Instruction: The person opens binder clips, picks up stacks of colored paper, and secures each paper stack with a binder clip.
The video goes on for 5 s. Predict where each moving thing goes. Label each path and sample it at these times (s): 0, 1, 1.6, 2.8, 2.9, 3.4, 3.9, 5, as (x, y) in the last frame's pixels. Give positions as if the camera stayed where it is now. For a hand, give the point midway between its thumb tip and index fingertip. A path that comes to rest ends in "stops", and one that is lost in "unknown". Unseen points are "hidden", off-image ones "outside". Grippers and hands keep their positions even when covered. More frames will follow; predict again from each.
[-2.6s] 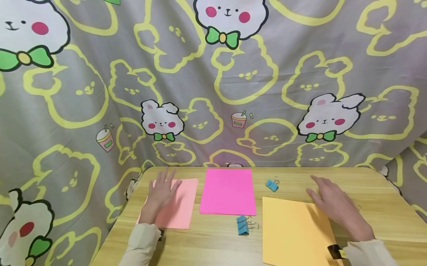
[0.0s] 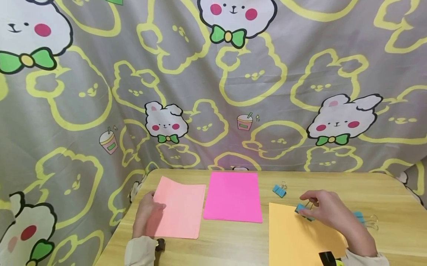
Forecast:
light pink paper stack: (179, 209) (165, 181) (168, 184) (170, 177) (172, 178) (187, 182) (199, 184) (222, 191)
blue binder clip: (304, 211) (305, 215) hidden (309, 211) (312, 210) (316, 203) (310, 194) (285, 191)
left hand: (160, 203) (151, 184) (157, 186) (159, 185) (161, 184) (175, 188) (188, 188) (210, 194)

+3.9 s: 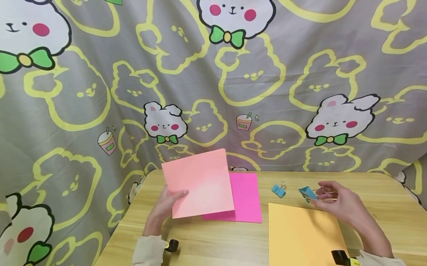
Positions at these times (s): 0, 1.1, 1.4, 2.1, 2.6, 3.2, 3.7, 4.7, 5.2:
light pink paper stack: (199, 184) (222, 191) (226, 194) (229, 196) (230, 196) (235, 199) (236, 200) (238, 213) (234, 231)
blue binder clip: (309, 194) (284, 191) (280, 192) (275, 192) (270, 193) (266, 195) (265, 196) (265, 203) (252, 213)
left hand: (187, 189) (210, 194) (213, 195) (216, 197) (217, 197) (221, 199) (222, 200) (214, 203) (215, 221)
right hand: (316, 195) (297, 190) (292, 191) (288, 192) (282, 193) (278, 194) (277, 194) (274, 194) (258, 203)

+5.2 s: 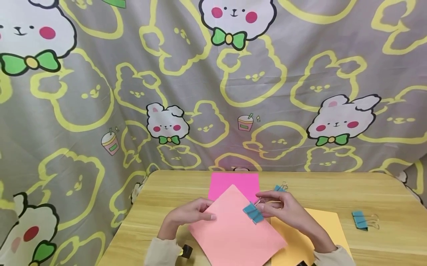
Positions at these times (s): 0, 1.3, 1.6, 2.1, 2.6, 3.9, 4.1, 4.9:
light pink paper stack: (236, 231) (178, 203) (176, 205) (176, 208) (178, 208) (174, 210) stops
magenta paper stack: (234, 183) (234, 183) (234, 183) (234, 183) (234, 183) (234, 183) (243, 198) (243, 201)
blue binder clip: (254, 213) (184, 176) (181, 180) (180, 184) stops
small blue binder clip: (280, 188) (278, 192) (277, 196) (288, 188) (308, 192) (329, 195) (327, 196) (325, 197)
left hand: (217, 220) (162, 192) (160, 195) (159, 198) (158, 199) (214, 194) (218, 194) (225, 200)
right hand: (259, 203) (283, 186) (282, 190) (291, 187) (310, 190) (333, 196) stops

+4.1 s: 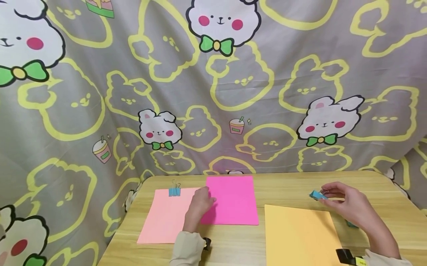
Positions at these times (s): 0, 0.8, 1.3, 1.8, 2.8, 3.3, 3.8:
magenta paper stack: (230, 199) (231, 205) (234, 209) (236, 210) (237, 211) (238, 212) (233, 209)
left hand: (212, 197) (219, 203) (221, 204) (219, 202) (219, 201) (219, 200) (216, 198)

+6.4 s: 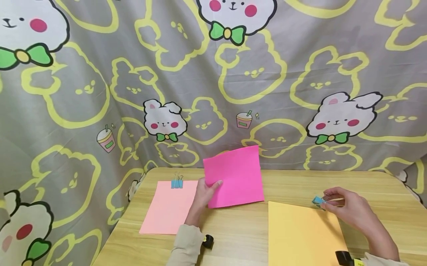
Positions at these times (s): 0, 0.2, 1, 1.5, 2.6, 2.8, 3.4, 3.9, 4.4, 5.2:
magenta paper stack: (234, 177) (233, 178) (236, 179) (242, 183) (249, 188) (249, 188) (252, 189) (253, 188) (253, 186) (262, 208)
small blue binder clip: (319, 201) (319, 200) (311, 190) (306, 186) (293, 185) (291, 186) (286, 186) (283, 187) (283, 186) (284, 192)
left hand: (221, 182) (221, 182) (223, 182) (228, 184) (235, 187) (235, 187) (238, 188) (239, 188) (239, 188) (230, 193)
right hand: (325, 200) (325, 198) (320, 189) (316, 186) (304, 188) (302, 188) (297, 188) (294, 188) stops

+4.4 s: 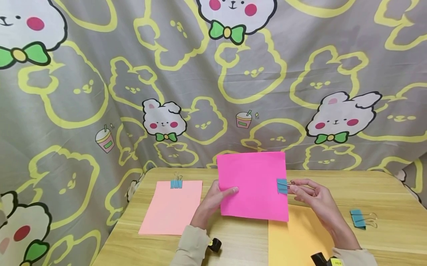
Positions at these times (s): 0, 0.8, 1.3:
magenta paper stack: (253, 186) (262, 208) (261, 222)
small blue binder clip: (283, 186) (284, 192) (275, 200)
left hand: (239, 188) (230, 193) (244, 196)
right hand: (294, 187) (293, 185) (280, 192)

